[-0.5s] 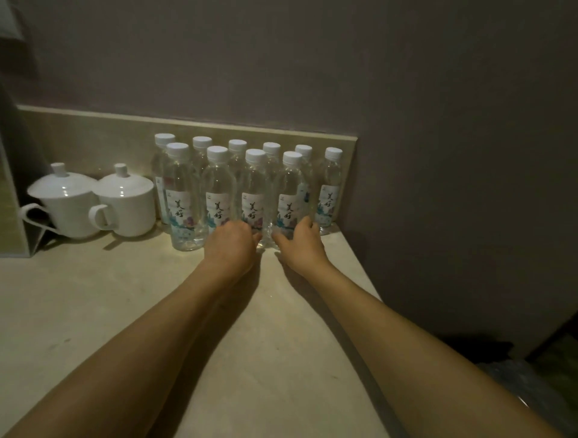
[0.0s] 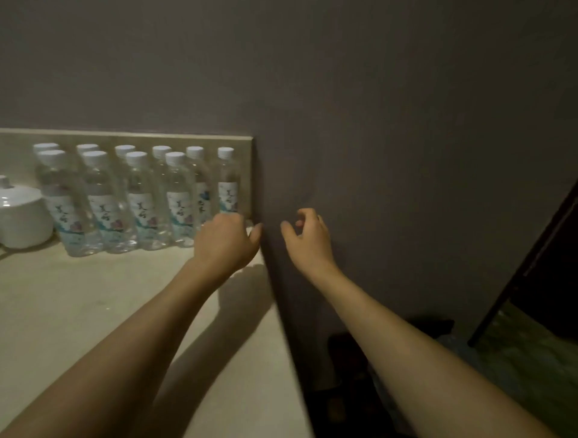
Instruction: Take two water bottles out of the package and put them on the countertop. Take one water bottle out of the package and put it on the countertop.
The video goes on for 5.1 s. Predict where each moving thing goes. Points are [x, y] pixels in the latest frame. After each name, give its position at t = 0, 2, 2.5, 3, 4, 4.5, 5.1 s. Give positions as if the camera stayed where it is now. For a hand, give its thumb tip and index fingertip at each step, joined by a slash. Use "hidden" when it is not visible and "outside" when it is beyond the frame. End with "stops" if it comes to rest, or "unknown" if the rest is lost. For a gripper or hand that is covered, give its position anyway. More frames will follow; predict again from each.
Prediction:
clear water bottle with white cap and label: hidden hidden hidden [442, 375] [465, 361] [476, 333] [417, 276]

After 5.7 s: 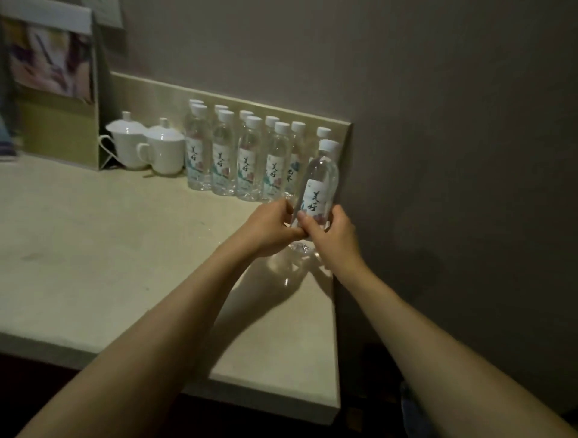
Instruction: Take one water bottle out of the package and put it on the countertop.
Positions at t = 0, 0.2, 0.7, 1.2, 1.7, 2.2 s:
clear water bottle with white cap and label: [315, 196] [307, 197] [304, 184] [300, 174] stops
left hand: [315, 230]/[300, 219] [307, 225]/[299, 214] [297, 211]/[283, 219] [289, 200]/[283, 205] [291, 199]/[290, 198] [288, 200]/[290, 196]
right hand: [297, 212]/[312, 214] [291, 208]/[308, 211] [292, 199]/[310, 191] [289, 187]/[308, 186] [292, 186]/[310, 185] [292, 185]/[312, 182]

